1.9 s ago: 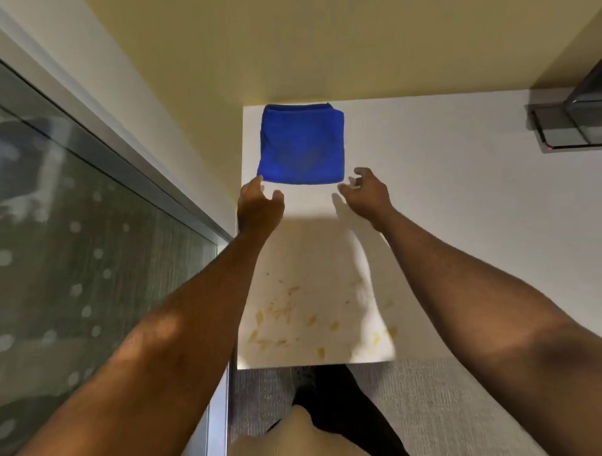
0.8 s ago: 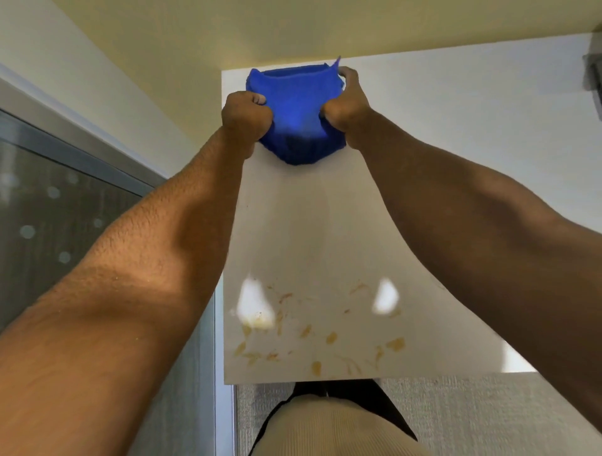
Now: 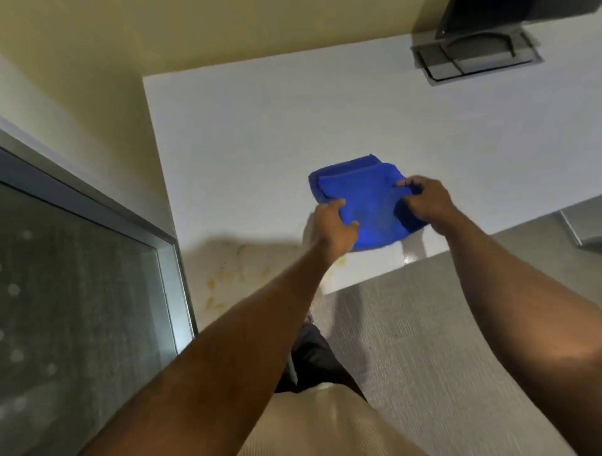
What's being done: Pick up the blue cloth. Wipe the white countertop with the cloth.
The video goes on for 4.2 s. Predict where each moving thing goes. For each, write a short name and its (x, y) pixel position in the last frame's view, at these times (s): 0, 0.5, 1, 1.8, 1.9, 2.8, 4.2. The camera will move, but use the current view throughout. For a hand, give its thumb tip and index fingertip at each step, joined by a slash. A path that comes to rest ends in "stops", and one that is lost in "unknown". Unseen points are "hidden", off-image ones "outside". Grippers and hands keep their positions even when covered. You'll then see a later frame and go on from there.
blue folded cloth: (369, 203) (369, 214) (368, 187) (349, 231) (383, 222) (328, 219) (258, 225)
left hand: (353, 228)/(341, 211) (211, 209)/(201, 202) (205, 194)/(195, 174) (200, 193)/(194, 174) (203, 193)/(197, 176) (200, 193)/(195, 173) (193, 182)/(190, 166)
right hand: (408, 207)/(397, 193) (336, 213)/(350, 186) (332, 186)/(344, 163) (338, 237)/(333, 214) (364, 223)/(363, 202) (302, 219)/(309, 197) (241, 243)/(238, 220)

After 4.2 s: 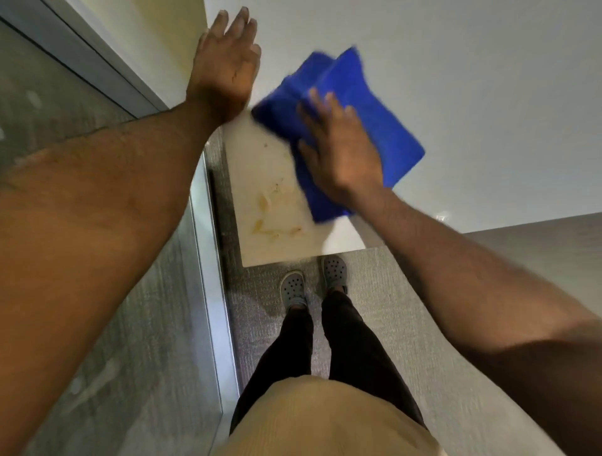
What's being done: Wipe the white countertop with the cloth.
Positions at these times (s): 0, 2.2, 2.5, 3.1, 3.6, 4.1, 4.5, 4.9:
blue folded cloth: (339, 134) (289, 224) (438, 170) hidden hidden (284, 224) (502, 187) (348, 211)
left hand: (250, 56)/(246, 32) (238, 34)/(234, 14) (259, 64)/(239, 31) (261, 96)/(245, 64) (262, 96)/(246, 62) (244, 133)/(242, 105) (266, 93)/(249, 61) (261, 90)/(246, 63)
right hand: (307, 156)/(305, 124) (284, 248)/(262, 231) (406, 179)/(402, 149) unknown

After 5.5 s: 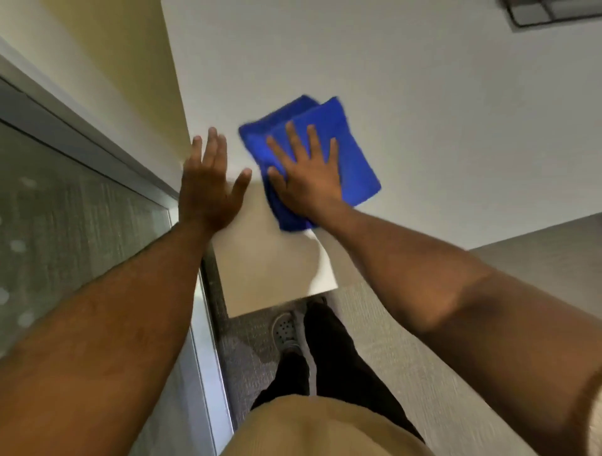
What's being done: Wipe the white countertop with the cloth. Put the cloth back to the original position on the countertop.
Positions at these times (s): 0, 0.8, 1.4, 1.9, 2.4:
blue folded cloth: (310, 162) (306, 114) (309, 119) (312, 112) (263, 20)
left hand: (246, 173)/(220, 143) (251, 149)/(213, 120) (281, 123)/(269, 122) (270, 116)/(271, 97) (212, 24)/outside
right hand: (274, 175)/(276, 146) (339, 92)/(351, 90) (340, 111)/(353, 98) (354, 93)/(343, 49) (313, 10)/outside

